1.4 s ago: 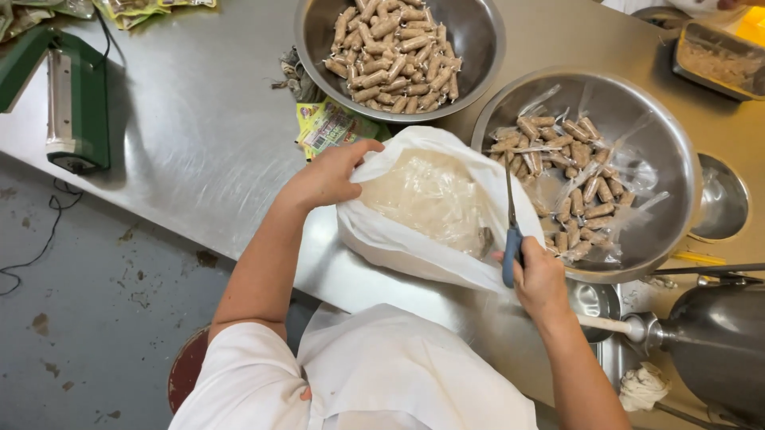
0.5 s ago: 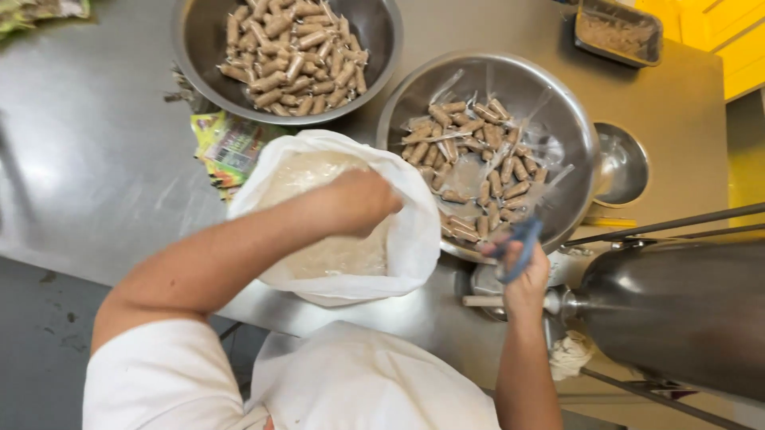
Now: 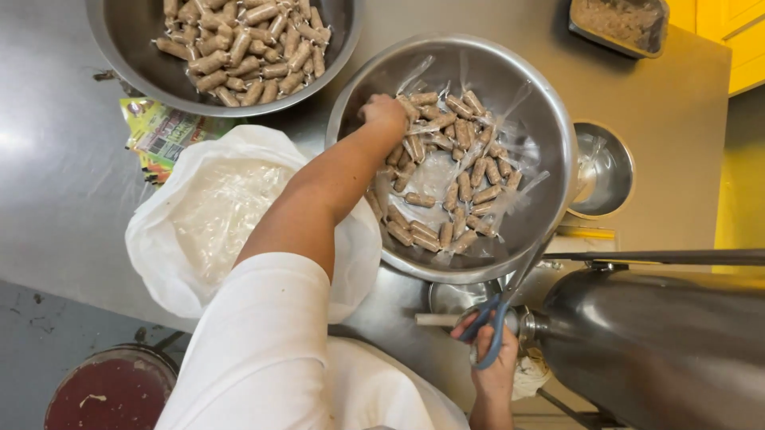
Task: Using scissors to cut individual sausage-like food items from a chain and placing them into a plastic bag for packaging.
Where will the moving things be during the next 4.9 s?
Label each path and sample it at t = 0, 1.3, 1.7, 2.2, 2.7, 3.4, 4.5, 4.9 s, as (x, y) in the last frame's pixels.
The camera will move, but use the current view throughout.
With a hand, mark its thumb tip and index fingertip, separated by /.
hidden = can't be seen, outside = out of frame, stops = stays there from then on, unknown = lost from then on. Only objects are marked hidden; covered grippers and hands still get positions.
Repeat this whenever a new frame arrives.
blue-handled scissors: (502, 305) (501, 280) (502, 278) (498, 280) (490, 280) (487, 289) (295, 295) (289, 290)
handful of small cased sausages: hidden (479, 190) (453, 146) (473, 126) (475, 146) (454, 148) (219, 214) (238, 220)
left hand: (398, 141)/(392, 114) (488, 190)/(476, 187) (444, 149)/(454, 147) (465, 139)/(480, 130) (460, 155)/(483, 144) (442, 174)/(455, 143) (193, 193)/(225, 183) (210, 202)/(240, 191)
right hand: (486, 325)/(466, 321) (487, 299)/(467, 300) (487, 301)/(469, 300) (482, 300)/(464, 302) (476, 300)/(457, 301) (469, 313)/(450, 314) (285, 334)/(323, 325) (277, 327)/(311, 329)

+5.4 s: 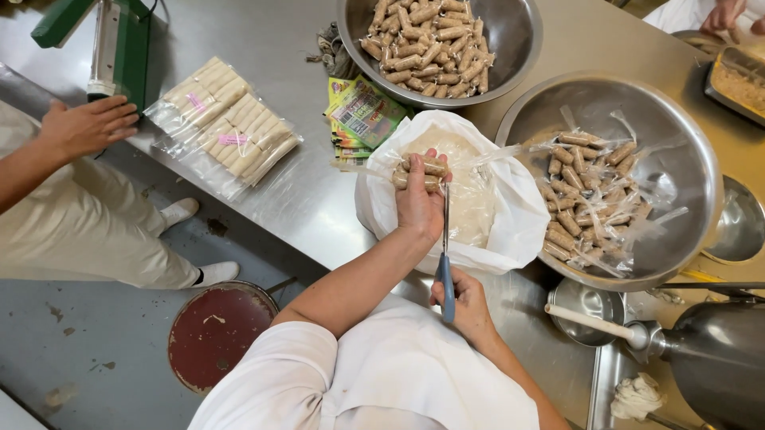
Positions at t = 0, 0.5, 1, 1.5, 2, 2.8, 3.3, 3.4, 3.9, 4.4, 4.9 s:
blue-handled scissors: (445, 256) (443, 252) (542, 148) (597, 136) (472, 273) (459, 255) (455, 250) (456, 250) (458, 250) (457, 253) (449, 260)
handful of small cased sausages: (420, 173) (417, 176) (392, 224) (391, 227) (419, 170) (424, 183) (427, 190) (427, 190) (430, 192) (431, 192) (416, 187)
left hand: (414, 155)/(420, 155) (410, 159)/(414, 159) (400, 209)/(391, 209) (401, 214)/(399, 211) (413, 152)/(422, 143) (407, 158)/(436, 167) (411, 166)/(441, 182) (412, 166)/(443, 181) (419, 169)/(450, 183) (419, 171)/(450, 182) (414, 171)/(427, 168)
right hand: (428, 279)/(434, 292) (435, 273)/(433, 298) (513, 165)/(539, 171) (589, 168)/(617, 159) (472, 309)/(465, 310) (445, 279)/(477, 289) (446, 273)/(473, 283) (448, 272)/(474, 282) (444, 273)/(473, 286) (441, 279)/(468, 288) (432, 283)/(443, 296)

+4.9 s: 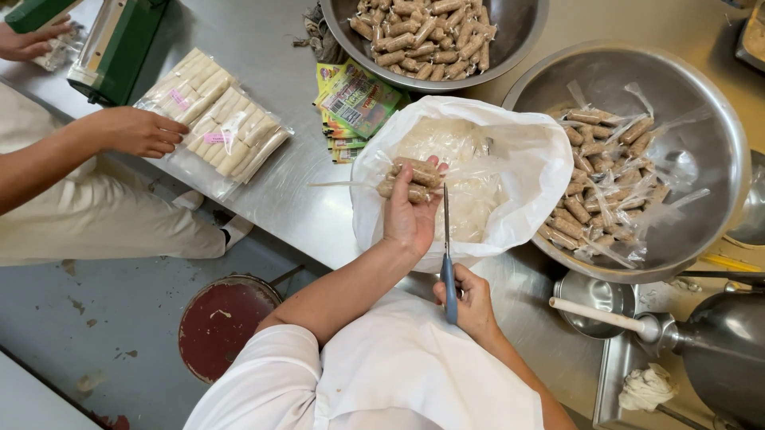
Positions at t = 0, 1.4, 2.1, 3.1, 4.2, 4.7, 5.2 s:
blue-handled scissors: (447, 256) (441, 257) (445, 251) (456, 256) (452, 253) (452, 263) (468, 250)
handful of small cased sausages: (410, 180) (402, 180) (408, 192) (415, 187) (417, 203) (412, 203) (419, 193)
left hand: (407, 165)/(422, 160) (402, 166)/(420, 159) (416, 184)/(424, 171) (407, 203)/(418, 164) (412, 220)/(426, 181) (417, 228)/(430, 189) (420, 215)/(427, 183)
right hand: (429, 281)/(441, 293) (429, 282)/(438, 297) (437, 276)/(437, 292) (440, 286)/(463, 297) (441, 281)/(462, 292) (444, 297)/(464, 301) (466, 278)/(473, 289)

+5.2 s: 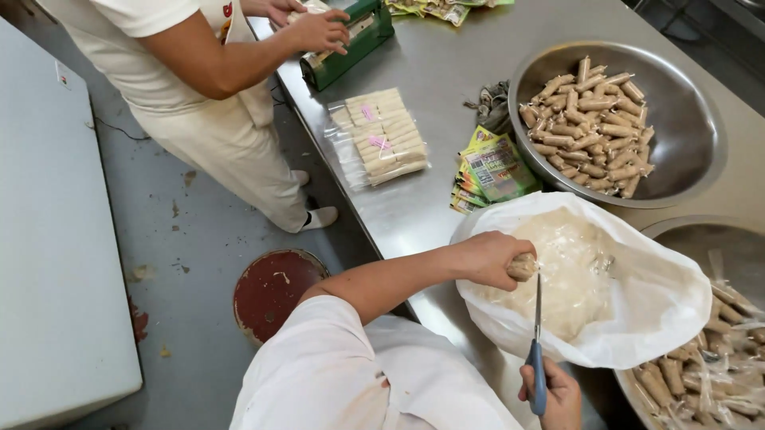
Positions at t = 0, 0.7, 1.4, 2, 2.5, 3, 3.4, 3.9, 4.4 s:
blue-handled scissors: (537, 344) (525, 351) (528, 342) (546, 338) (530, 346) (512, 323) (499, 306) (474, 280) (556, 403)
white plastic bag of clear casing scraps: (576, 281) (576, 281) (576, 281) (576, 281) (576, 281) (576, 281) (576, 281) (576, 281) (559, 283)
handful of small cased sausages: (521, 266) (522, 267) (534, 271) (539, 266) (526, 274) hidden hidden hidden hidden
left hand: (513, 285)/(531, 263) (530, 298)/(549, 267) (546, 298)/(558, 271) (546, 295)/(560, 271) (539, 294)/(550, 267) (648, 184)/(637, 106) (411, 254)/(411, 242) (166, 15)/outside (521, 261)/(530, 264)
right hand: (522, 369)/(523, 384) (498, 375)/(514, 386) (501, 364)/(512, 380) (520, 358)/(515, 378) (517, 360)/(513, 385) unknown

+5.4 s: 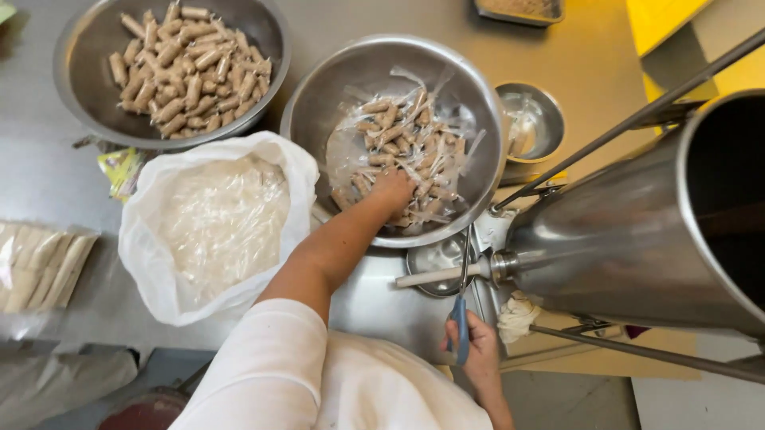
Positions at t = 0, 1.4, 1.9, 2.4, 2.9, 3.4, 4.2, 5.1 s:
blue-handled scissors: (461, 299) (475, 309) (460, 300) (462, 298) (470, 300) (255, 330) (223, 312) (224, 295)
handful of small cased sausages: hidden (436, 163) (427, 174) (439, 186) (424, 153) (167, 188) (138, 232) (139, 232)
left hand: (396, 210)/(410, 186) (441, 183)/(440, 171) (420, 187)/(422, 182) (433, 198)/(435, 188) (439, 168)/(443, 146) (147, 173)/(158, 149) (126, 229)/(122, 204) (113, 232)/(135, 208)
right hand: (448, 324)/(449, 334) (460, 329)/(460, 338) (448, 324)/(448, 333) (449, 323)/(450, 334) (446, 326)/(435, 344) (249, 372)/(268, 371) (218, 342)/(238, 361) (220, 329)/(240, 344)

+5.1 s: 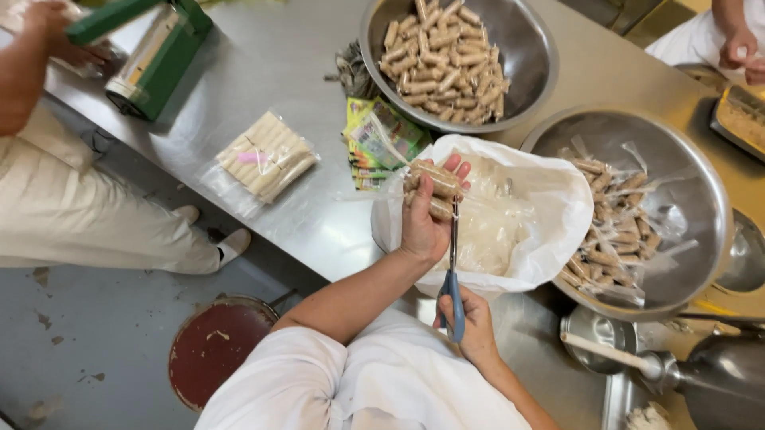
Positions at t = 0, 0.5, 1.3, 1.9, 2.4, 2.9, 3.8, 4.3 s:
blue-handled scissors: (452, 271) (455, 279) (455, 280) (458, 273) (456, 271) (457, 274) (465, 265) (483, 277)
handful of small cased sausages: (433, 189) (432, 192) (424, 197) (431, 213) (433, 213) (436, 215) (444, 209) (448, 207)
left hand: (426, 180)/(432, 166) (428, 179)/(431, 164) (426, 186)/(426, 175) (431, 196)/(434, 184) (431, 198)/(435, 187) (436, 201)/(437, 192) (451, 194)/(453, 195) (460, 200)/(459, 187)
right hand: (442, 298)/(442, 318) (448, 305)/(443, 322) (445, 309)/(449, 323) (443, 293)/(453, 309) (439, 294)/(445, 311) (445, 297)/(450, 313) (464, 286)/(449, 312) (475, 299)/(461, 319)

